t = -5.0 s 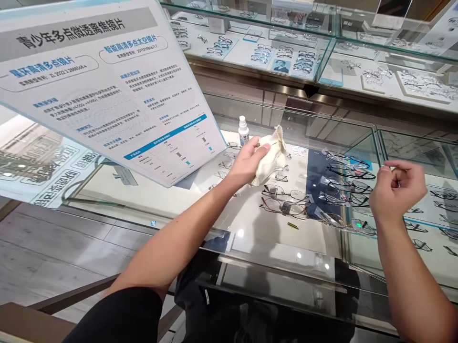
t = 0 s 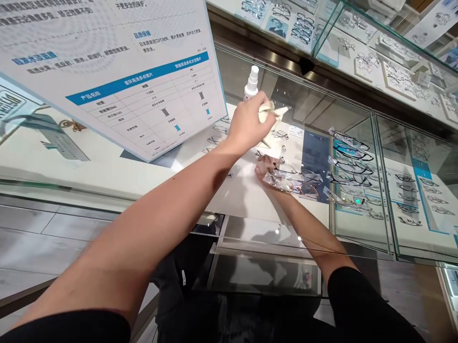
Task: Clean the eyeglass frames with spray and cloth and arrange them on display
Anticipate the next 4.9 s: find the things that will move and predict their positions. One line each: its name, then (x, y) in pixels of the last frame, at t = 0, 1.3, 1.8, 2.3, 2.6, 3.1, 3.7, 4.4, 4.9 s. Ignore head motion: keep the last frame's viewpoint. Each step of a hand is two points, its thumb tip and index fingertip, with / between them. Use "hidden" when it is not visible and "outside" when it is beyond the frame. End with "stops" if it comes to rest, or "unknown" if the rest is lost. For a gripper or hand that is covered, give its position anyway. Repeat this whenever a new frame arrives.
cream cleaning cloth: (270, 114) (228, 136) (234, 136) stops
thin metal eyeglasses: (270, 164) (271, 154) (240, 210) (237, 243) (236, 254) (281, 222) (295, 145) (293, 153) (300, 155)
left hand: (270, 116)/(268, 115) (265, 131)/(249, 127) (265, 130)/(254, 124) (264, 132)/(254, 124) (264, 130)/(255, 123) (263, 130)/(254, 121) stops
right hand: (261, 164)/(260, 157) (269, 157)/(268, 159) (246, 215)/(244, 216) (247, 258)/(246, 264) (246, 269)/(245, 278) (301, 279)/(298, 286) (303, 156)/(304, 157) (303, 172)/(303, 173) (289, 273)/(279, 271)

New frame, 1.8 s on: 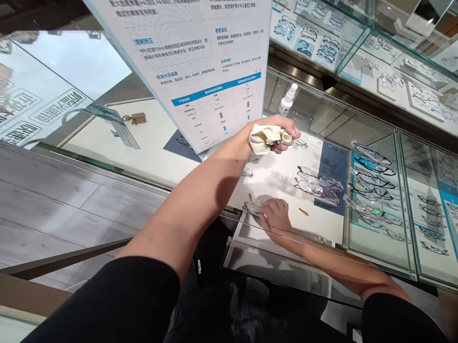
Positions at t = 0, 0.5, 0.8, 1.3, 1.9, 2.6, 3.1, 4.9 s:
thin metal eyeglasses: (256, 209) (253, 239) (253, 248) (303, 221) (315, 154) (316, 160) (322, 161) (322, 161)
right hand: (264, 212)/(261, 213) (265, 249)/(265, 255) (266, 258)/(264, 266) (329, 258)/(326, 263) (325, 162)/(325, 164) (327, 175)/(326, 177) (305, 269)/(294, 267) unknown

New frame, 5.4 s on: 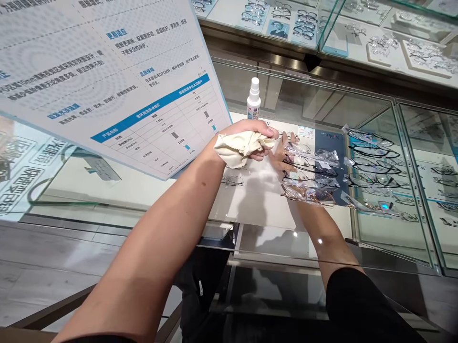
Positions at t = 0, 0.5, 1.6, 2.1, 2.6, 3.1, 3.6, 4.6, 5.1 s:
cream cleaning cloth: (240, 148) (242, 148) (241, 150) (239, 149) (237, 148) (243, 151) (258, 170) (254, 161) (258, 161)
dark thin-rimmed eyeglasses: hidden hidden (332, 164) (308, 139) (312, 140) stops
glass display case door: (286, 252) (286, 252) (286, 252) (286, 252) (286, 252) (292, 249) (291, 241) stops
left hand: (275, 137)/(261, 133) (276, 137)/(266, 133) (274, 137)/(263, 132) (274, 137)/(264, 132) (273, 137)/(262, 131) (279, 137)/(264, 133) (267, 151)/(266, 141) (266, 156)/(250, 135) (261, 153)/(261, 150)

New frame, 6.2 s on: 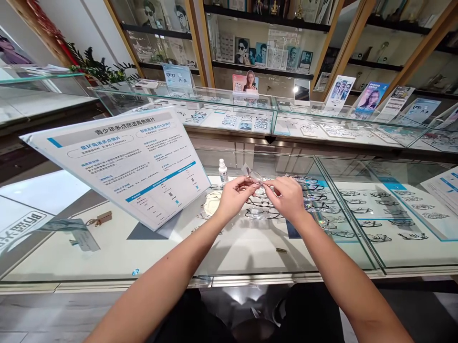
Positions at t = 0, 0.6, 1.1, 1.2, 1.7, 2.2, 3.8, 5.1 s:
pink thin-rimmed eyeglasses: (256, 181) (260, 224) (259, 224) (260, 225) (265, 224) stops
blue-framed eyeglasses: (303, 183) (303, 183) (303, 183) (303, 183) (303, 183) (308, 182) (290, 289) hidden
glass display case door: (266, 279) (266, 279) (266, 279) (268, 283) (272, 308) (278, 306) stops
left hand: (262, 185)/(258, 186) (245, 191)/(241, 198) (244, 289)/(240, 293) (240, 279)/(233, 286) (256, 330)/(251, 336) (297, 276)/(287, 280) (248, 314)/(245, 270) (250, 324)/(241, 273)
right hand: (265, 185)/(263, 187) (270, 223)/(272, 230) (271, 225)/(270, 227) (275, 227)/(273, 225) (338, 222)/(335, 222) (318, 180)/(312, 180) (289, 315)/(295, 279) unknown

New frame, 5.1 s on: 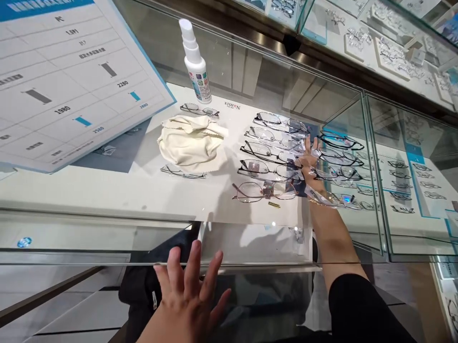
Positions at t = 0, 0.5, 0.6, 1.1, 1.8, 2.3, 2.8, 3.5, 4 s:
black-framed eyeglasses: (341, 142) (341, 142) (341, 142) (341, 142) (339, 143) (336, 135) (332, 138) (382, 289) (266, 293)
left hand: (228, 281)/(220, 254) (217, 281)/(219, 252) (223, 280)/(218, 250) (233, 276)/(222, 251) (232, 275)/(230, 232) (231, 276)/(229, 234) (230, 273)/(228, 231) (231, 276)/(229, 233) (230, 278)/(230, 234)

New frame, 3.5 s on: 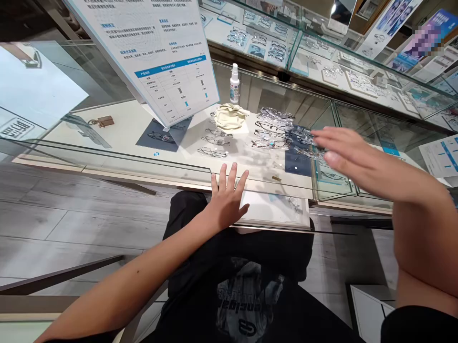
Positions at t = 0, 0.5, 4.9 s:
black-framed eyeglasses: (312, 143) (270, 207) hidden
right hand: (328, 158)/(307, 140) (270, 222)/(272, 208) unknown

